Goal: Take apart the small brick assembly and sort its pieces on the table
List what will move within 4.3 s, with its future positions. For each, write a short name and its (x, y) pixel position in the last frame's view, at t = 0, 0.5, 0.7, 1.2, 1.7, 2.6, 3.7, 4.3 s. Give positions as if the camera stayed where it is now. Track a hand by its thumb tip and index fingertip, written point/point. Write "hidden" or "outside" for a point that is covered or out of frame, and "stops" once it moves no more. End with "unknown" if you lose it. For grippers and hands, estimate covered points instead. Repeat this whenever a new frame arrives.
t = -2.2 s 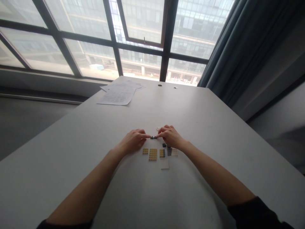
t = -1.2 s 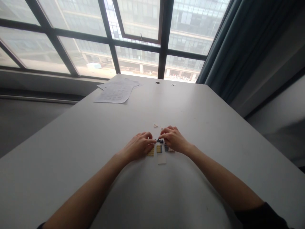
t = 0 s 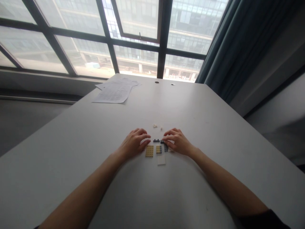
small white brick: (161, 129) (161, 128) (170, 132) (171, 141) stops
small cream clip piece: (155, 126) (155, 126) (155, 126) (155, 126) (154, 126) (172, 135) stops
gray wedge plate: (167, 148) (167, 148) (167, 148) (167, 148) (167, 148) (167, 148) (167, 148) (195, 146)
left hand: (149, 140)/(151, 139) (143, 135)/(144, 135) (144, 135)/(145, 136) (144, 136)/(144, 137) (143, 136)/(145, 137) (143, 136)/(144, 137) (139, 130)/(139, 127) (144, 137)/(146, 128)
right hand: (166, 142)/(162, 141) (164, 128)/(161, 129) (171, 133)/(169, 134) (173, 141)/(172, 140) (159, 127)/(152, 127) (175, 135)/(171, 134) (161, 169)/(167, 145) (197, 169)/(195, 148)

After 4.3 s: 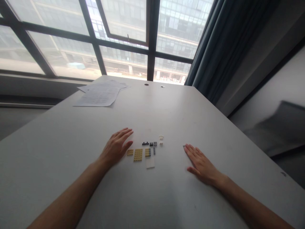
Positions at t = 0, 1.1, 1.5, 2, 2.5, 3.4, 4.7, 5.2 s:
gray square brick: (155, 144) (155, 144) (155, 144) (155, 144) (155, 144) (155, 143) (189, 141) (192, 141)
gray wedge plate: (184, 146) (197, 145) stops
left hand: (132, 141)/(134, 132) (147, 166)/(147, 142) unknown
right hand: (186, 170)/(184, 148) (158, 160)/(157, 139) (176, 160)/(171, 140) (200, 154)/(194, 137) (196, 151)/(194, 132) (160, 154)/(155, 145) (194, 148)/(188, 142) (176, 163)/(173, 147)

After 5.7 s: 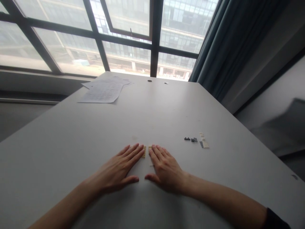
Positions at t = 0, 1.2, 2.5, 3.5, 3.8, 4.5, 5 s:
small tan plate: (181, 146) (181, 146) (181, 146) (181, 146) (181, 146) (181, 146) (163, 143)
tan and gray plate: (150, 148) hidden (196, 148) (196, 148) (196, 148) (196, 148) hidden
thin gray brick: (158, 148) (158, 148) (158, 148) (158, 148) (158, 148) (158, 148) (176, 152)
long tan brick: (187, 148) (187, 148) (187, 148) (187, 148) (187, 148) (187, 148) (168, 147)
wide tan brick: (144, 153) hidden (190, 149) (190, 149) (190, 149) (190, 149) (171, 148)
left hand: (138, 180)/(145, 151) (195, 179)/(190, 150) (139, 164)/(143, 143) (80, 139)/(99, 125) (136, 204)/(144, 159) (136, 182)/(145, 165) (138, 177)/(137, 148)

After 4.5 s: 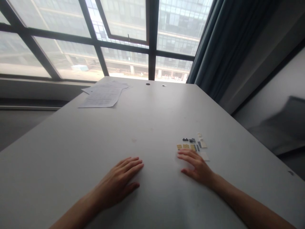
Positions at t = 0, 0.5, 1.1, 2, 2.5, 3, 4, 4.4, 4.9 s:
small tan plate: (180, 147) (162, 144) hidden hidden hidden hidden hidden hidden hidden
thin gray brick: (198, 148) (175, 153) (133, 157) hidden hidden hidden hidden hidden hidden
long tan brick: (184, 147) (167, 149) hidden hidden hidden hidden (89, 151) (119, 146) (146, 141)
wide tan brick: (188, 147) (170, 149) hidden hidden hidden hidden (91, 151) (121, 146) (147, 142)
left hand: (137, 183)/(145, 167) (138, 179)/(136, 150) (122, 160)/(125, 144) (109, 160)/(107, 140) (105, 149)/(101, 137) (104, 141)/(102, 135) (135, 186)/(143, 159) (112, 147)/(113, 134) (149, 146)/(148, 129)
right hand: (182, 172)/(177, 158) (171, 164)/(165, 141) (136, 167)/(137, 143) (121, 150)/(118, 147) (107, 147)/(103, 146) (124, 146)/(120, 143) (171, 185)/(163, 165) (166, 177)/(161, 163) (148, 152)/(156, 131)

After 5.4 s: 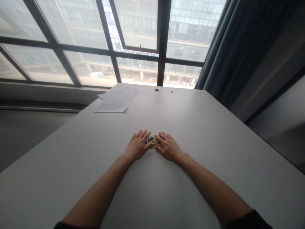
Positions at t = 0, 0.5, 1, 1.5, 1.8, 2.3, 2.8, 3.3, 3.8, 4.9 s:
long tan brick: (154, 146) (153, 145) (155, 143) (157, 142) (158, 150) (155, 151) (142, 160) stops
long tan brick: hidden hidden hidden hidden hidden hidden (158, 139) (158, 138) (161, 139) (144, 161)
left hand: (152, 143)/(150, 133) (145, 148)/(145, 147) (159, 148)/(155, 141) (158, 146)/(156, 136) (158, 154)/(158, 145) (157, 156)/(158, 146) (141, 166)/(143, 154) stops
right hand: (155, 147)/(155, 135) (162, 155)/(161, 156) (163, 152)/(162, 149) (165, 147)/(163, 144) (157, 152)/(152, 152) (156, 156)/(155, 154) (164, 148)/(161, 144) (163, 148)/(155, 140) (164, 139)/(156, 139) (145, 166)/(146, 158)

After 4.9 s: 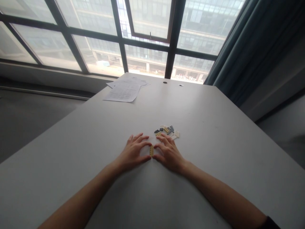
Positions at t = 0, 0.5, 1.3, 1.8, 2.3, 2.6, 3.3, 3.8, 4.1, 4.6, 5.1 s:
wide tan brick: (161, 136) (161, 136) (161, 136) (161, 136) (161, 136) (161, 136) (161, 136) (172, 134) (158, 151) (151, 148) (152, 151)
left hand: (150, 157)/(151, 147) (150, 156)/(152, 146) (151, 156)/(152, 142) (150, 155)/(151, 142) (150, 155)/(151, 143) (150, 156)/(151, 142) (150, 156)/(151, 142) (150, 156)/(151, 143) (150, 156)/(151, 144) (148, 161)/(151, 140) (146, 160)/(148, 145)
right hand: (153, 156)/(154, 149) (153, 156)/(153, 148) (165, 142)/(163, 137) (168, 130)/(164, 125) (168, 130)/(166, 131) (165, 137)/(160, 134) (165, 140)/(160, 134) (175, 131)/(166, 132) (158, 158)/(157, 147) (150, 155)/(150, 142) (155, 154)/(155, 143)

